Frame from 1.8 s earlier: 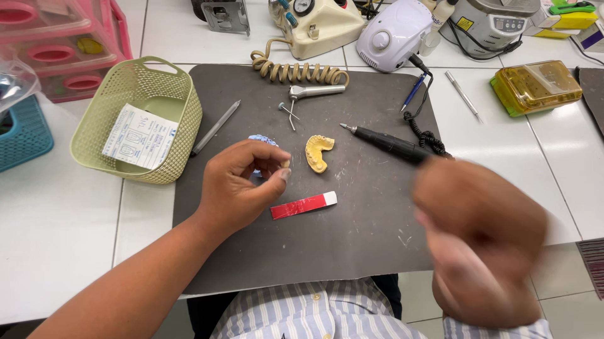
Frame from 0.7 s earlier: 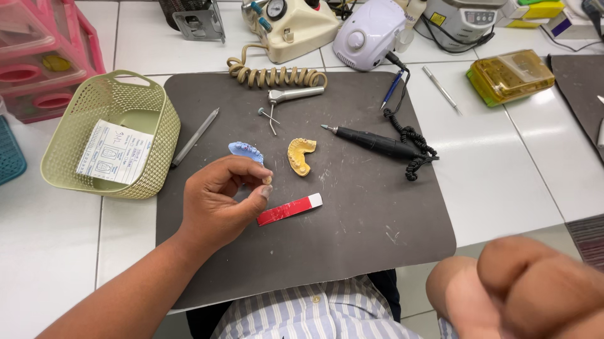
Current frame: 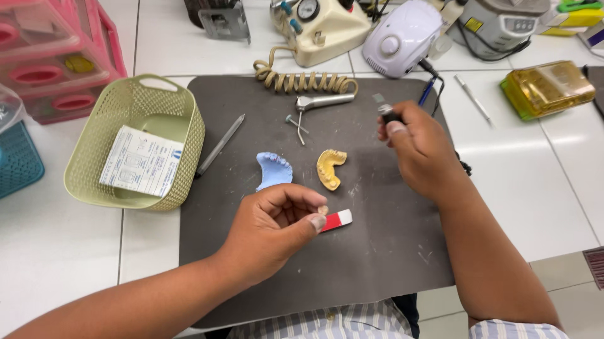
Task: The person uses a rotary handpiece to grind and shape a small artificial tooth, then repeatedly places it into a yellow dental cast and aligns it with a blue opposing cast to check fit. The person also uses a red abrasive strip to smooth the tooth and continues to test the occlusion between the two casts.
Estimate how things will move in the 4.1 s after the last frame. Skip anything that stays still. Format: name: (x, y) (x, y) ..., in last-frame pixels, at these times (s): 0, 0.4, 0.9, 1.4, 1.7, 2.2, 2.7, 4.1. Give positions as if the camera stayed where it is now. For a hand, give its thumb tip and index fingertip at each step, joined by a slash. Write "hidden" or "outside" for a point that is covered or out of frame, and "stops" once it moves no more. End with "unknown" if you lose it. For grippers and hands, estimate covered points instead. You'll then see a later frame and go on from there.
black rotary handpiece: (391, 117) (368, 197) (366, 185) (365, 204) (361, 211) (355, 218) stops
small artificial tooth: (323, 210) (323, 208) (321, 205) (324, 211) (325, 221) (325, 230) stops
left hand: (320, 219)/(322, 202) (318, 219)/(318, 205) (316, 216)/(321, 198) (319, 222)/(326, 204) (321, 232)/(323, 218) (319, 241)/(322, 228) stops
right hand: (389, 127)/(383, 122) (344, 214)/(354, 195) (350, 200)/(352, 188) (327, 231)/(368, 206) (324, 239)/(369, 210) (322, 250)/(365, 216) (320, 246)/(364, 217) (318, 246)/(366, 218)

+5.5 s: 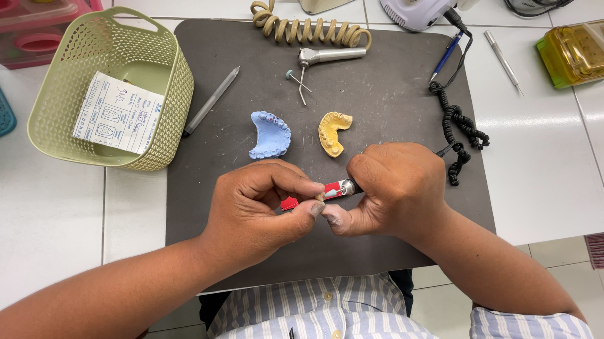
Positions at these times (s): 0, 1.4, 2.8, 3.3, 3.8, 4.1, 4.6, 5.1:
black rotary handpiece: (351, 187) (350, 188) (349, 187) (349, 187) (348, 187) (347, 187) (348, 186) (376, 197)
left hand: (316, 210)/(316, 196) (315, 207)/(312, 197) (313, 205)/(311, 197) (312, 207)/(313, 195) (310, 206)/(313, 195) (311, 204)/(312, 193) (310, 204)/(314, 192) (312, 195)/(325, 183)
right hand: (314, 215)/(369, 190) (313, 209)/(370, 190) (311, 209)/(371, 190) (312, 210)/(370, 189) (312, 209)/(371, 191) (311, 209)/(371, 191) (311, 208)/(371, 190) (330, 201)/(345, 172)

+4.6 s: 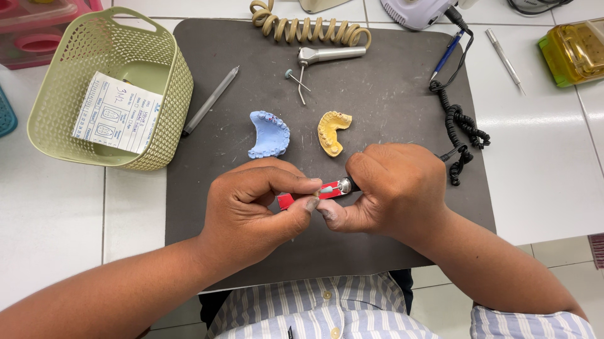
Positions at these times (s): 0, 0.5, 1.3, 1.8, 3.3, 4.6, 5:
black rotary handpiece: (348, 186) (376, 197) (371, 216) (358, 187) (350, 189) stops
left hand: (310, 204)/(314, 192) (311, 195)/(325, 183) (314, 195)/(322, 187) (315, 210)/(314, 203) stops
right hand: (311, 208)/(371, 190) (330, 201)/(345, 171) (323, 196)/(332, 180) (318, 206)/(369, 185) (311, 207)/(364, 188) stops

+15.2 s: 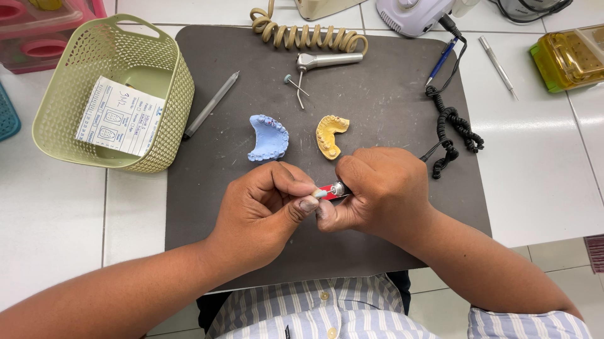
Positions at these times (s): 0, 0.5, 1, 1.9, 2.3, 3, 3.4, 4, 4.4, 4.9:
black rotary handpiece: (341, 188) (342, 185) (341, 187) (345, 186) (341, 188) (341, 186) (341, 189) (350, 137) (402, 90) (402, 74)
small artificial tooth: (316, 193) (316, 194) (316, 194) (317, 193) (314, 193) (312, 194) (315, 194) (303, 162) (295, 143) hidden
left hand: (312, 203)/(308, 198) (311, 202)/(307, 197) (312, 203)/(307, 197) (311, 202)/(307, 197) (311, 201)/(305, 198) (309, 202)/(304, 198) (310, 202)/(305, 198) (292, 172)/(287, 159) (272, 141)/(276, 125) (310, 127)/(308, 116)
right hand: (302, 207)/(361, 193) (303, 205)/(359, 187) (303, 206)/(359, 190) (305, 206)/(359, 186) (306, 207)/(360, 190) (301, 208)/(357, 188) (303, 208)/(359, 190) (315, 162)/(357, 148) (397, 103)/(407, 93) (396, 81)/(404, 69)

